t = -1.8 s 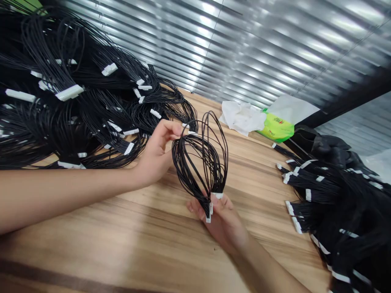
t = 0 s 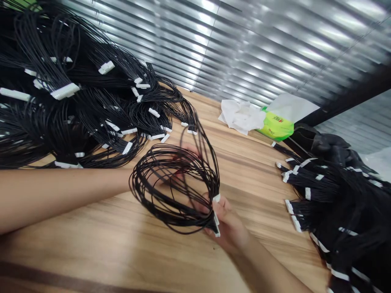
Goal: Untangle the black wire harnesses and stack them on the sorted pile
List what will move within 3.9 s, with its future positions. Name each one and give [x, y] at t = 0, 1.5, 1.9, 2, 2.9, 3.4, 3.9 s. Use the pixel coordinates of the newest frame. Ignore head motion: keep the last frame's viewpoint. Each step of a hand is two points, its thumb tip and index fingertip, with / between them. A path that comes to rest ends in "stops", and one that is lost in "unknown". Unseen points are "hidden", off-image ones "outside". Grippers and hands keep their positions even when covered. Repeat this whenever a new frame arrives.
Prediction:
black wire harness with white connectors: [178, 186] [197, 163] [195, 165] [193, 165] [221, 151] [213, 156] [222, 156]
right hand: [215, 203]/[207, 214] [210, 190]/[202, 189] [207, 190]/[199, 191] [207, 190]/[199, 190] [222, 178]/[216, 179] [220, 180]/[212, 177] [226, 176]/[219, 177]

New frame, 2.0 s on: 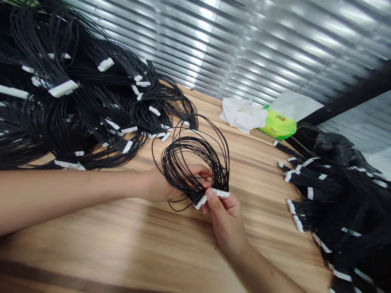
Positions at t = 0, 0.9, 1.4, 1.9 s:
black wire harness with white connectors: [194, 164] [222, 151] [214, 155] [223, 155]
right hand: [208, 190]/[200, 190] [224, 178]/[217, 178] [221, 179]/[213, 176] [228, 176]/[220, 177]

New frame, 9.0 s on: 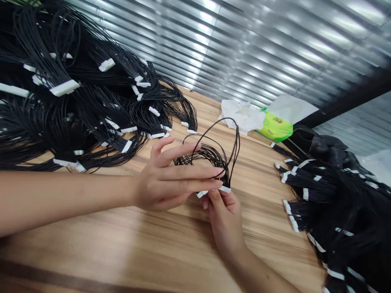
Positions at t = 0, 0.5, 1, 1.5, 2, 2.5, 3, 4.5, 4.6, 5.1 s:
black wire harness with white connectors: [209, 158] [202, 162] [209, 159] [212, 158] [216, 159] [217, 155] [228, 163] [214, 190] [201, 187] [201, 193]
left hand: [188, 185]/[214, 188] [183, 275]/[189, 281] [196, 214]/[205, 188] [197, 172]/[197, 164] [197, 169]/[199, 159] [193, 149]/[199, 148] [196, 175]/[200, 149] [189, 224]/[206, 224] [189, 232]/[203, 220] [124, 174]/[126, 178]
right hand: [212, 185]/[203, 189] [208, 184]/[200, 186] [212, 182]/[204, 182] [223, 177]/[216, 178] [226, 174]/[223, 183] [220, 173]/[215, 182] [249, 188]/[243, 194] [218, 242]/[206, 222] [207, 226]/[194, 213] [265, 239]/[253, 231]

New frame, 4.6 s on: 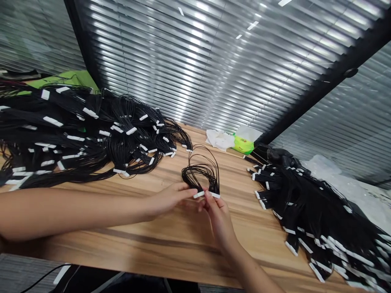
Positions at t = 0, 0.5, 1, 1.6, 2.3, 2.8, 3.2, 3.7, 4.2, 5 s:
black wire harness with white connectors: [202, 174] [202, 184] [200, 180] [205, 162] [176, 165] [100, 102] [132, 109] hidden hidden hidden
left hand: [199, 189]/[205, 193] [159, 172]/[157, 177] [158, 166]/[159, 165] [168, 159]/[170, 167] [126, 139]/[123, 147] unknown
right hand: [207, 190]/[199, 191] [243, 209]/[236, 207] [230, 216]/[221, 205] [201, 204]/[193, 197] [203, 193]/[208, 207] [135, 111]/[137, 112] [175, 141]/[178, 155] [204, 168]/[201, 165] [218, 160]/[217, 156] [242, 160]/[226, 156]

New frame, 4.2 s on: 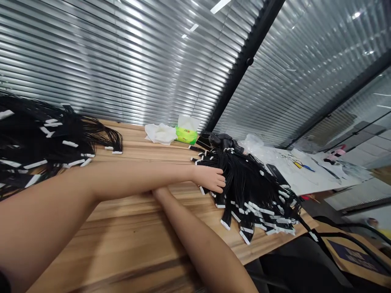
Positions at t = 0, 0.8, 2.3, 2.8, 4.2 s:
black wire harness with white connectors: hidden [204, 114] [103, 183] [139, 175] [106, 172]
left hand: [215, 185]/[213, 193] [202, 88]/[205, 91] [105, 160]/[120, 160] [115, 208]/[123, 164] [97, 188]/[129, 172]
right hand: [147, 161]/[149, 156] [174, 155]/[158, 155] [91, 206]/[85, 211] [116, 187]/[116, 185] [105, 191]/[109, 196]

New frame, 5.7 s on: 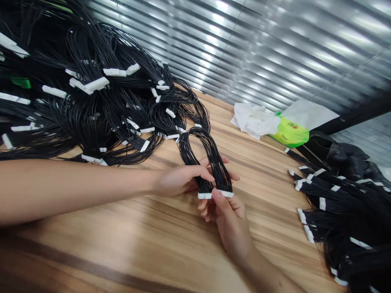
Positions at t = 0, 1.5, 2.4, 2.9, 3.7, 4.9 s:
black wire harness with white connectors: [205, 159] [194, 155] [233, 152] [233, 151] [232, 152] [236, 153]
left hand: [214, 180]/[227, 166] [222, 169]/[218, 171] [218, 171]/[220, 165] [219, 175]/[225, 170] [219, 173]/[218, 171] [220, 174]/[210, 172]
right hand: [213, 190]/[202, 204] [216, 188]/[208, 202] [242, 176]/[232, 186] [241, 176]/[230, 186] [241, 175]/[230, 187] [247, 175]/[236, 186]

